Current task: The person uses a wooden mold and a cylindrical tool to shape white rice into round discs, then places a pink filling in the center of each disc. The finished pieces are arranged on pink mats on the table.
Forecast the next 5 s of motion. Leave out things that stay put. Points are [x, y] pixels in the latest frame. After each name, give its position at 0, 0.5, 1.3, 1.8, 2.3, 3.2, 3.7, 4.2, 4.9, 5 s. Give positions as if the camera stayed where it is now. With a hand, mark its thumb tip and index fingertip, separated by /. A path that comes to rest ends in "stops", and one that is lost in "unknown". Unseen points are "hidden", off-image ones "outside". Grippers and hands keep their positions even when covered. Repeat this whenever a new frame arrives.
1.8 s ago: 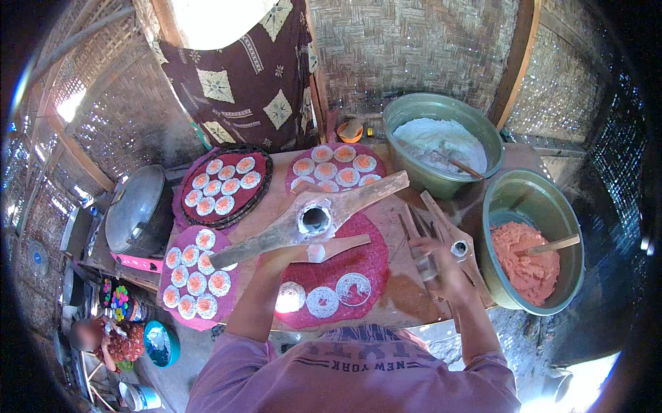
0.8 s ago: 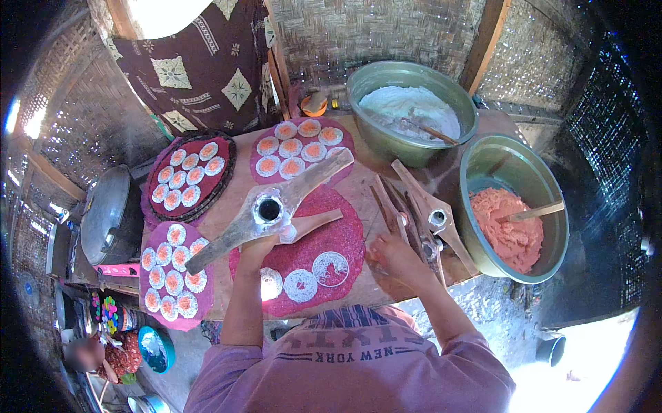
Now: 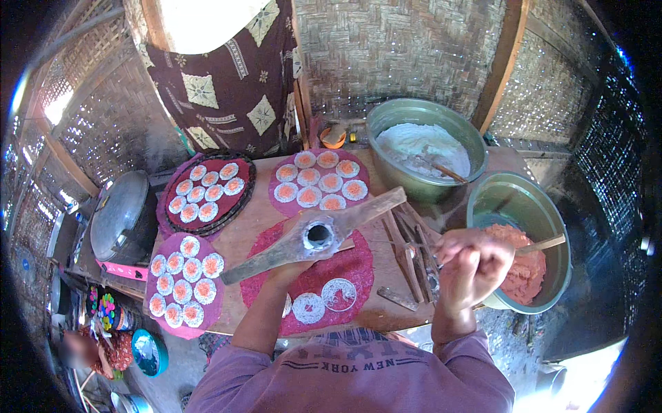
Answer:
wooden press mold with metal tube: [318, 235] [345, 229] [342, 228] [341, 228] [349, 223] [340, 222] [337, 222] [335, 220] [334, 225] [334, 225]
left hand: [329, 247]/[321, 222] [363, 245]/[360, 209] [360, 245]/[353, 211] [360, 243]/[351, 211] [367, 238]/[362, 205] [359, 229]/[357, 208] [354, 216]/[355, 200] [354, 219]/[344, 206] [353, 228]/[342, 210] [353, 228]/[342, 210]
right hand: [466, 253]/[481, 235] [386, 234]/[388, 234] [368, 241]/[365, 232] [365, 232]/[365, 218] [361, 211]/[365, 204] [348, 220]/[355, 215] [337, 228]/[352, 236] [347, 224]/[360, 221] [355, 239]/[351, 229] [354, 238]/[350, 228]

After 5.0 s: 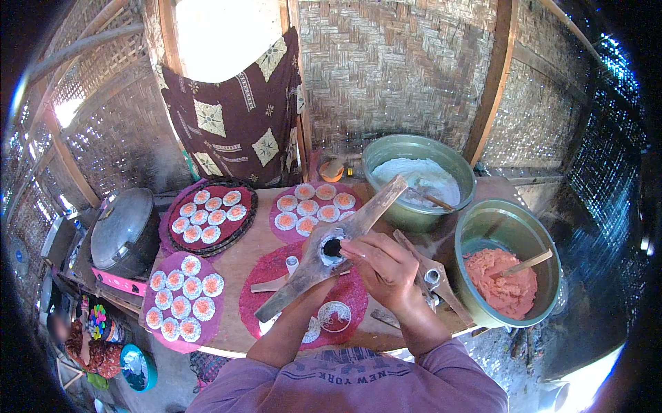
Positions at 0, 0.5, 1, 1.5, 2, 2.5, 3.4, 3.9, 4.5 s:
wooden press mold with metal tube: [331, 248] [333, 250] [331, 251] [335, 254] [337, 255] [336, 256] [331, 259] [332, 266] [333, 268]
left hand: [349, 251]/[339, 235] [353, 254]/[343, 235] [349, 250]/[340, 233] [352, 263]/[343, 242] [350, 265]/[341, 243] [352, 265]/[344, 243] [352, 267]/[345, 247] [350, 278]/[342, 251] [347, 286]/[341, 253]
right hand: [349, 255]/[346, 245] [343, 250]/[350, 243] [344, 252]/[346, 245] [340, 248]/[345, 241] [358, 273]/[365, 265] [351, 255]/[351, 251] [352, 264]/[340, 248] [349, 266]/[345, 258] [360, 271]/[347, 262]

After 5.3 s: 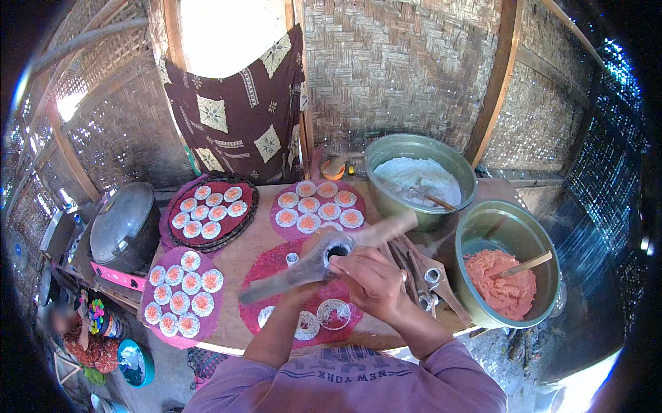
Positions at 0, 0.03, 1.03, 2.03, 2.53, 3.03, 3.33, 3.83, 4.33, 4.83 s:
wooden press mold with metal tube: [333, 256] [330, 262] [331, 267] [328, 263] [327, 262] [326, 261] [326, 260] [327, 253] [319, 270] [317, 270]
left hand: [347, 280]/[344, 243] [345, 284]/[345, 247] [340, 279]/[335, 245] [336, 279]/[332, 245] [334, 277]/[330, 243] [331, 276]/[327, 242] [332, 277]/[328, 242] [341, 275]/[334, 241] [332, 284]/[335, 249] [328, 272]/[329, 253]
right hand: [343, 271]/[337, 262] [343, 273]/[335, 264] [354, 271]/[344, 263] [354, 274]/[339, 259] [351, 274]/[337, 260] [350, 275]/[338, 262] [350, 274]/[336, 261] [350, 261]/[341, 249] [347, 286]/[327, 276] [343, 285]/[322, 276]

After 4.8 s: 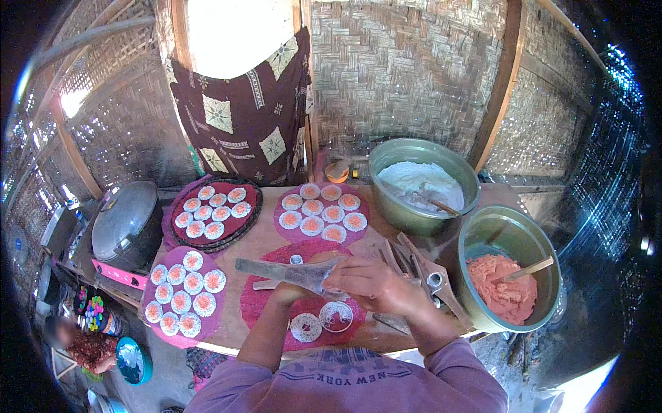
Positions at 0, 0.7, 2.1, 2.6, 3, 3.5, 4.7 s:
wooden press mold with metal tube: [321, 277] [322, 265] [300, 228] [301, 227] [302, 226] [266, 230] [265, 236]
thin metal pick: hidden [347, 271] [345, 263] [344, 262] [344, 260] [327, 267] [321, 268]
left hand: [332, 278]/[333, 260] [334, 270]/[333, 257] [289, 226]/[301, 234] [290, 225]/[300, 235] [290, 224]/[303, 235] [268, 221]/[277, 235] [266, 224]/[274, 236]
right hand: [347, 292]/[327, 283] [372, 282]/[361, 274] [392, 270]/[389, 263] [389, 269]/[385, 264] [392, 263]/[389, 255] [366, 286]/[359, 276] [337, 281]/[329, 262]

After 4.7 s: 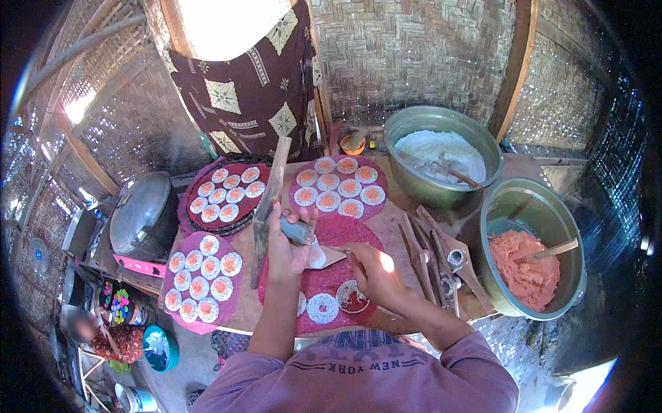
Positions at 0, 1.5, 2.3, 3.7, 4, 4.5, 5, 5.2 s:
wooden press mold with metal tube: [274, 217] [288, 214] [274, 216] [276, 230] [286, 225] [257, 250] [242, 261] [250, 261]
left hand: [274, 204]/[284, 216] [287, 206]/[297, 222] [284, 207]/[289, 216] [288, 213]/[293, 224] [297, 219]/[299, 229] [271, 244]/[268, 239] [249, 249]/[250, 244] [254, 247]/[257, 242]
right hand: [351, 262]/[342, 242] [346, 266]/[327, 244] [338, 263]/[329, 244] [355, 266]/[334, 245] [332, 266]/[323, 262] [400, 266]/[400, 260] [345, 251]/[344, 241] [359, 257]/[361, 251]

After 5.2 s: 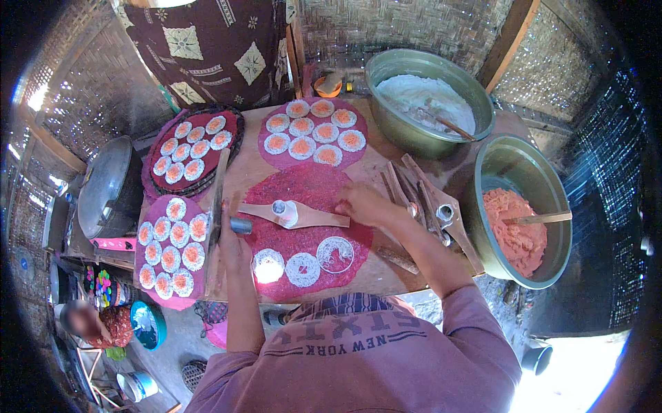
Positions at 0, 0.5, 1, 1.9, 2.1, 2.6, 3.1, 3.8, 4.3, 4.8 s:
wooden press mold with metal tube: [219, 223] [217, 202] [197, 122] [258, 184] [243, 177] [294, 118] [341, 124] [337, 111] [334, 130] [290, 128]
wooden plunger with white cylinder: [286, 214] [291, 203] [293, 164] [317, 160] [316, 155] [323, 144] [323, 185] [323, 187] [202, 161] [173, 202]
wooden spatula coated in white dough: [452, 127] [452, 127] [452, 127] [415, 92] [403, 101] [454, 107] [458, 105] [378, 106] [371, 131] [361, 127]
left hand: [223, 206]/[225, 201] [222, 190]/[223, 182] [212, 111]/[215, 91] [285, 188]/[279, 179] [273, 182]/[266, 171] [314, 123]/[304, 107] [354, 130]/[348, 119] [368, 114]/[350, 97] [326, 123]/[318, 110] [294, 140]/[288, 119]
right hand: [339, 210]/[340, 203] [316, 224]/[315, 205] [440, 165]/[436, 148] [428, 99]/[419, 95] [416, 111]/[404, 104] [466, 115]/[457, 111] [465, 113]/[465, 108] [399, 148]/[400, 115] [415, 145]/[386, 114] [424, 150]/[395, 112]

